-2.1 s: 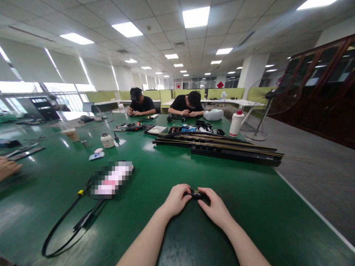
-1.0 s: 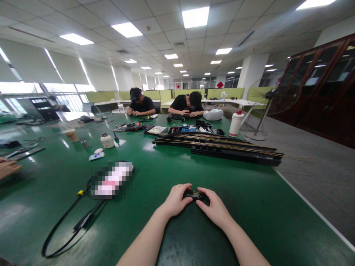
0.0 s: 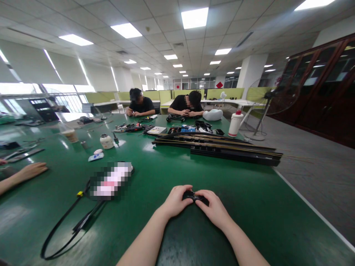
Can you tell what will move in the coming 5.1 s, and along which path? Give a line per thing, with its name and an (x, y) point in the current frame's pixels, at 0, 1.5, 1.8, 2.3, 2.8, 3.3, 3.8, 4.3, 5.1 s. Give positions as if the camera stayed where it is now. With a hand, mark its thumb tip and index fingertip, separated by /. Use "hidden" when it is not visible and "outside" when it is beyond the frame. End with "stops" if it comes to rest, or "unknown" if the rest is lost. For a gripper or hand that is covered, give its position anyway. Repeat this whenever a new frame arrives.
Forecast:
small shiny metal part: (196, 197) (209, 183) (210, 183) (211, 183) (204, 185) (195, 196) stops
left hand: (190, 201)/(192, 187) (191, 200)/(192, 187) (191, 200)/(192, 187) (190, 201)/(192, 187) (190, 202)/(192, 187) (190, 201)/(192, 187) (190, 201)/(193, 190) (189, 199)/(194, 188) (190, 196)/(195, 194)
right hand: (197, 201)/(194, 195) (208, 186)/(210, 182) (210, 186)/(211, 181) (210, 185)/(212, 182) (204, 189)/(205, 183) (196, 200)/(192, 194) (197, 201)/(192, 197) (199, 201)/(196, 187) (199, 197)/(195, 190)

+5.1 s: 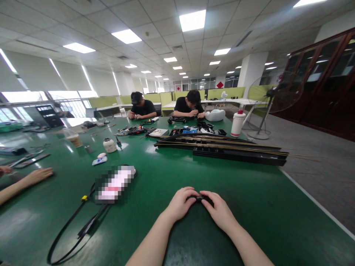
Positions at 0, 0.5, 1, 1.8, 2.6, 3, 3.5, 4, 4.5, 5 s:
small shiny metal part: (199, 197) (199, 196) (199, 196) (200, 198) (208, 189) (212, 186) stops
left hand: (194, 199)/(200, 197) (193, 200)/(195, 187) stops
right hand: (204, 200)/(199, 193) (204, 200)/(200, 193) (203, 201)/(200, 192) (202, 203)/(199, 197) (208, 192)/(208, 186) (212, 188)/(213, 184) (216, 187)/(217, 183) (216, 186)/(215, 182) (215, 186)/(214, 183) (213, 188)/(214, 182)

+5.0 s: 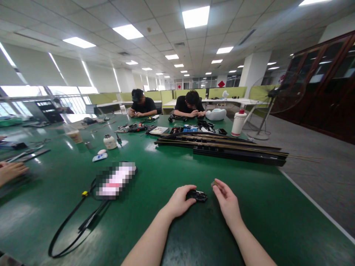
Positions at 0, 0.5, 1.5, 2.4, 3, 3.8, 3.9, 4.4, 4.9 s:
small shiny metal part: (213, 183) (202, 191) (200, 196) stops
left hand: (194, 201)/(196, 188) (193, 201)/(196, 188) (192, 201)/(196, 188) (193, 200)/(197, 188) (194, 201)/(197, 189) (142, 172)/(137, 167) (148, 174)/(146, 168) (192, 193)/(189, 180) (195, 200)/(197, 190)
right hand: (214, 186)/(214, 181) (205, 194)/(203, 187) (205, 203)/(200, 189) (204, 203)/(200, 191) (203, 201)/(200, 191) stops

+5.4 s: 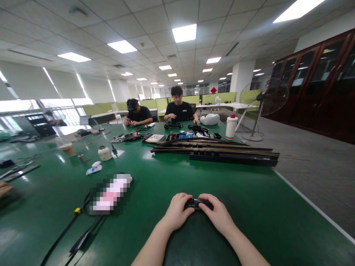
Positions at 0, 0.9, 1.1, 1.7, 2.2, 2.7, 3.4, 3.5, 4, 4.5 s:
small shiny metal part: (197, 203) (212, 189) (212, 189) (212, 189) (211, 189) (209, 189) (200, 197) (198, 200) (196, 205) (196, 206)
right hand: (201, 204)/(198, 198) (213, 191)/(212, 186) (213, 190)/(213, 186) (213, 190)/(213, 186) (212, 191)/(212, 186) (209, 192)/(211, 187) (201, 200)/(200, 194) (201, 202)/(199, 196) (198, 209)/(193, 205) (198, 211)/(194, 206)

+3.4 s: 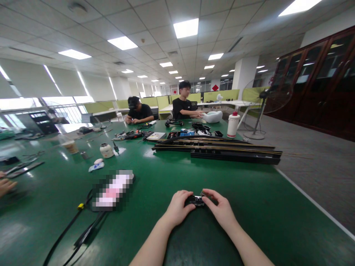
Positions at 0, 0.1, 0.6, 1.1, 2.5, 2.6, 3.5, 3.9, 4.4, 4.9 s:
small shiny metal part: (202, 194) (200, 196) (198, 202) (198, 203) (197, 201) (197, 201) (198, 204) (198, 203) (203, 196) (209, 189)
right hand: (204, 197)/(202, 191) (203, 199)/(201, 193) (200, 206)/(195, 201) (200, 208)/(196, 203) (200, 206)/(197, 199) (200, 206)/(197, 198) (199, 209)/(196, 203) (200, 208)/(196, 203) (204, 198)/(202, 194) (209, 191)/(210, 186)

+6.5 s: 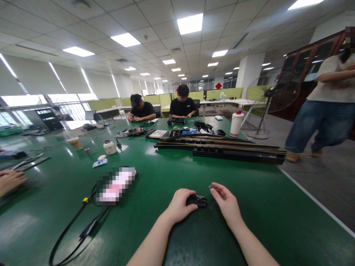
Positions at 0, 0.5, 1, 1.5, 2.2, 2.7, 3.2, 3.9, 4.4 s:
small shiny metal part: (211, 186) (203, 194) (200, 202) stops
right hand: (210, 189)/(211, 185) (204, 195)/(202, 190) (200, 205)/(196, 201) (203, 208)/(198, 198) (204, 208)/(198, 196) (204, 207)/(199, 197) (202, 206)/(199, 197) (202, 205)/(199, 200) (202, 206)/(199, 201)

